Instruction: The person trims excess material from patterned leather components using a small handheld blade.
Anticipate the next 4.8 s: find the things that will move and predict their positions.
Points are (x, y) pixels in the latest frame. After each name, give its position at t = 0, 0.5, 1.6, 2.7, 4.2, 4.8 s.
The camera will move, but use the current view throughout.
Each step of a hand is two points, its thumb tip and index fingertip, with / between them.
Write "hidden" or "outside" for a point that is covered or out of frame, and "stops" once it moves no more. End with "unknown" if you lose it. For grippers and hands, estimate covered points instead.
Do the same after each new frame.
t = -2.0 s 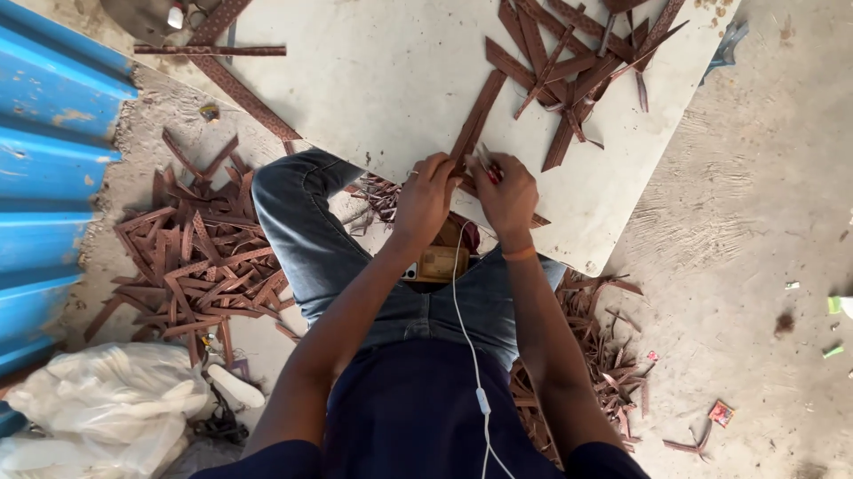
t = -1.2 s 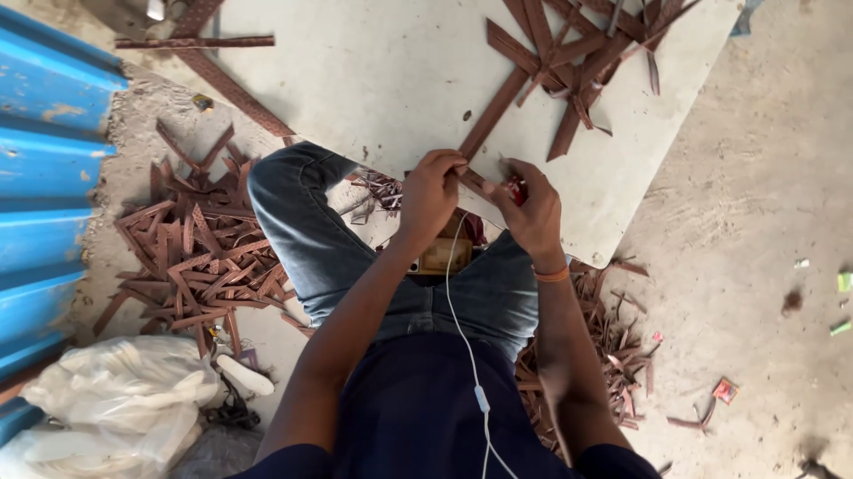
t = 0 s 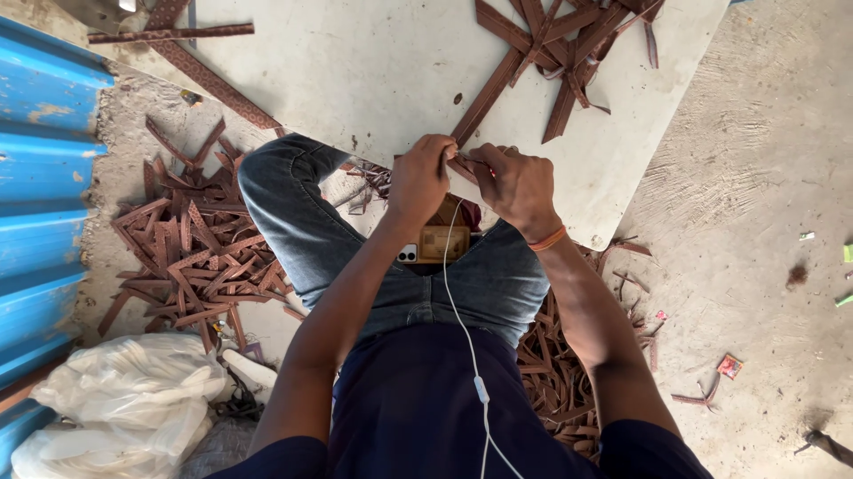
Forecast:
red-handled thread snips: (477, 164) (478, 167) (467, 159) (476, 170) (460, 162) (462, 160)
V-shaped brown leather strap: (467, 126) (467, 127) (456, 127) stops
left hand: (447, 155)/(451, 145) (445, 147)/(449, 144) (439, 171)/(444, 153) (430, 150)/(436, 146) (421, 139)/(426, 146) (429, 152)/(430, 150)

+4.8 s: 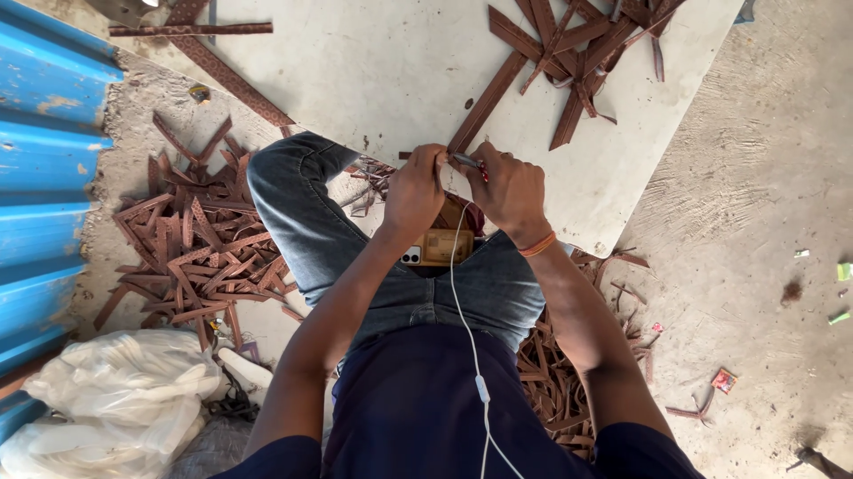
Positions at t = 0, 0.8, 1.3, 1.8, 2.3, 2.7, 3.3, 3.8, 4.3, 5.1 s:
red-handled thread snips: (472, 164) (468, 165) (467, 161) (466, 162) (475, 178) (512, 181) (489, 180) (560, 177) (561, 169) (561, 194)
V-shaped brown leather strap: (465, 133) (466, 135) (464, 134) (464, 133) (441, 141) (499, 139) hidden hidden hidden hidden
thin brown leather strip: (407, 156) hidden hidden hidden (387, 168) (282, 176) hidden hidden hidden hidden
V-shaped brown leather strap: hidden hidden hidden hidden hidden hidden hidden outside outside (450, 116)
thin brown leather strip: hidden hidden hidden hidden hidden hidden hidden hidden outside (480, 109)
left hand: (439, 154)/(440, 152) (430, 147)/(437, 152) (430, 154)/(438, 152) (422, 149)/(432, 152) (388, 157)/(402, 157) (264, 181)/(290, 185) (417, 236)/(408, 229) (600, 20)/(605, 13) outside (427, 120)/(424, 97)
right hand: (466, 166)/(480, 162) (465, 168)/(482, 168) (465, 163)/(481, 160) (456, 163)/(474, 161) (467, 177)/(481, 167) (495, 179)/(507, 175) (478, 186)/(473, 162) (555, 163)/(544, 165) (555, 154)/(548, 158) (559, 174)/(545, 174)

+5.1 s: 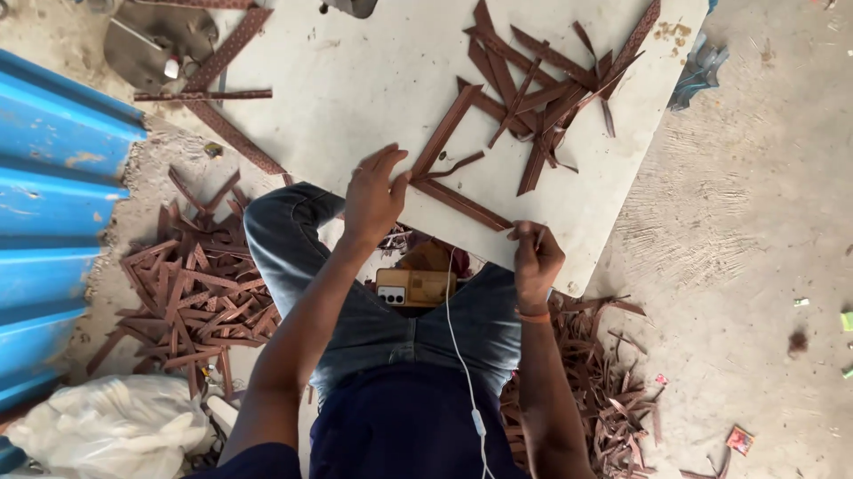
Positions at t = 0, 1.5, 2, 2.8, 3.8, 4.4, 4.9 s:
red-handled thread snips: (536, 241) (456, 211) (443, 199) (443, 197) (450, 211) (451, 206) (452, 200)
thin brown leather strip: (457, 165) (419, 200) (432, 209) (420, 203) (419, 211) stops
left hand: (408, 176)/(406, 156) (424, 187)/(424, 191) (424, 196)/(428, 191) (420, 189)/(423, 190) (417, 199)/(419, 193) (414, 192)/(416, 189) (413, 201)/(416, 190)
right hand: (532, 222)/(520, 223) (443, 208)/(453, 194) (441, 201)/(446, 192) (441, 200)/(447, 190) (440, 207)/(450, 201) (438, 202)/(449, 197) (438, 197)/(448, 194)

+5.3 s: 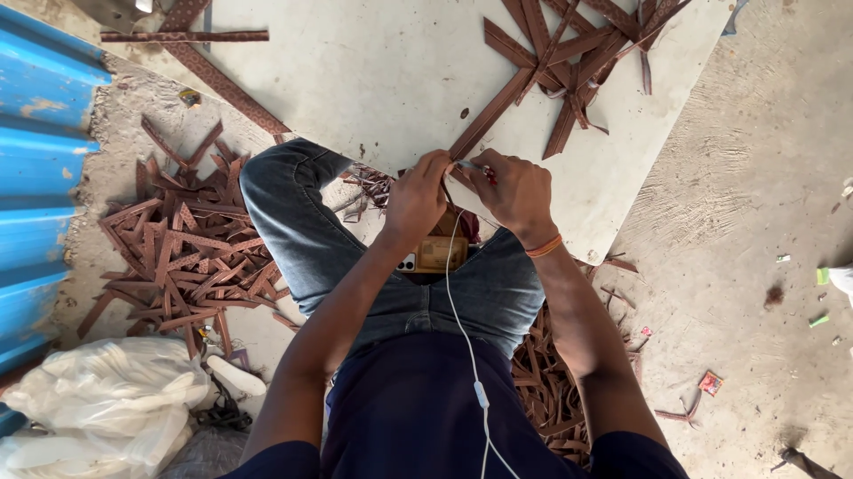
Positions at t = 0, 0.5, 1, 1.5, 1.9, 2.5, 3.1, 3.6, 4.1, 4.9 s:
thin brown leather strip: (446, 190) (442, 178) (444, 177) (445, 175) (447, 174) (441, 169) (438, 167) (430, 147) (423, 125) (442, 140)
left hand: (440, 171)/(444, 160) (439, 162)/(441, 155) (432, 154)/(436, 149) (431, 153)/(434, 149) (436, 163)/(438, 157) (429, 160)/(432, 155) (428, 157)/(430, 156) (433, 154)/(433, 155) (444, 155)/(435, 158) (444, 159)/(436, 158)

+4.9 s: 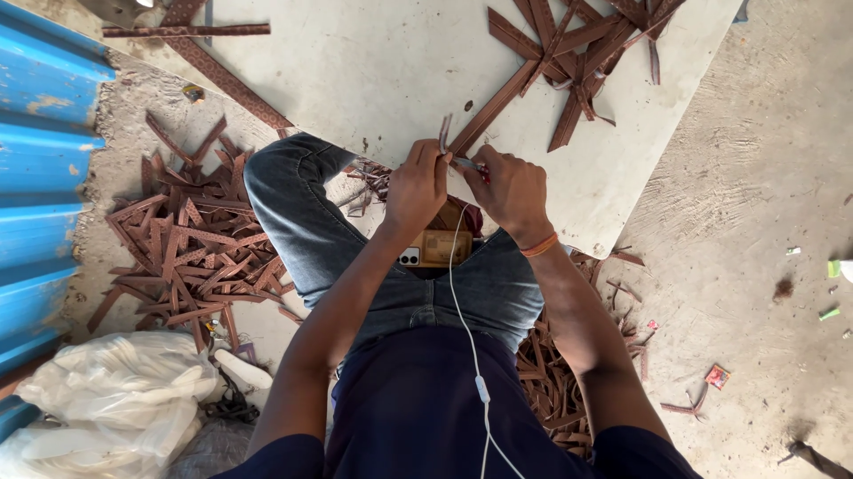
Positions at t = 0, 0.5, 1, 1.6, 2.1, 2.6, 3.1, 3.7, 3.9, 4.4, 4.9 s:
red-handled thread snips: (473, 166) (471, 165) (472, 164) (467, 163) (462, 159) (473, 174) (385, 210) (569, 161) (573, 163) (571, 160) (558, 169)
V-shaped brown leather strap: (468, 137) (465, 137) (461, 137) (462, 136) (463, 137) (455, 143) (328, 223) hidden hidden hidden hidden
thin brown leather strip: (444, 134) (418, 115) (418, 125) (407, 120) (409, 122) (378, 165) hidden hidden hidden hidden hidden
V-shaped brown leather strap: hidden hidden hidden hidden hidden hidden (579, 18) (579, 18) outside (508, 35) (423, 90)
left hand: (446, 154)/(438, 152) (437, 148)/(430, 152) (438, 149)/(431, 151) (429, 149)/(425, 151) (428, 148)/(424, 150) (375, 161)/(377, 151) (395, 207)/(393, 201) (587, 54)/(594, 16) (572, 57)/(576, 14) (516, 65)/(523, 53) (426, 122)/(426, 109)
right hand: (460, 166)/(479, 166) (457, 166)/(477, 163) (458, 169)/(477, 162) (454, 161)/(474, 164) (451, 163)/(473, 164) (457, 172)/(476, 159) (376, 218)/(381, 171) (562, 149)/(558, 149) (563, 147)/(558, 149) (563, 151)/(557, 153) (545, 158)/(540, 161)

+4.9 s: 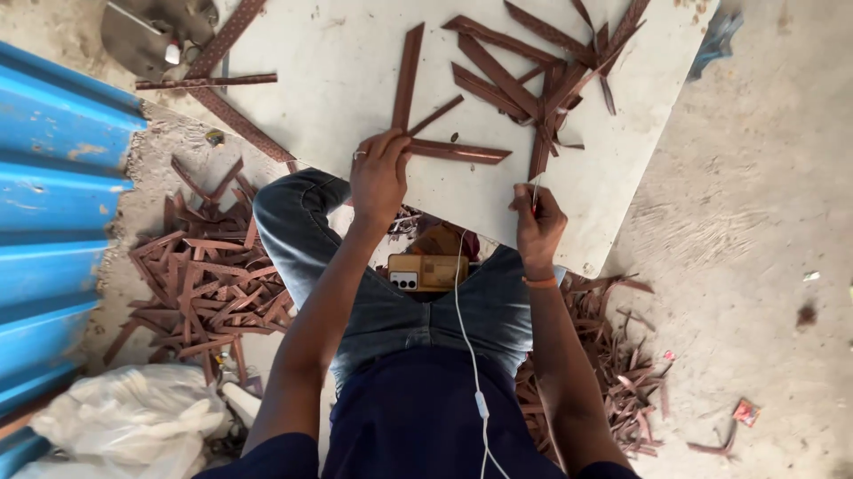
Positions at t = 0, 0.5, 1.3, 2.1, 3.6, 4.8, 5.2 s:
red-handled thread snips: (534, 200) (479, 203) (466, 197) (465, 192) (469, 196) (462, 189) (460, 189)
V-shaped brown leather strap: (404, 130) (425, 166) (437, 154) (452, 157) stops
left hand: (408, 158)/(408, 146) (429, 192)/(427, 187) (433, 191)/(434, 171) (437, 179)/(435, 174) stops
right hand: (521, 189)/(518, 192) (467, 199)/(477, 193) (460, 191)/(450, 174) (462, 196)/(466, 178) (461, 197)/(472, 190) (454, 192)/(476, 197) (455, 189)/(477, 199)

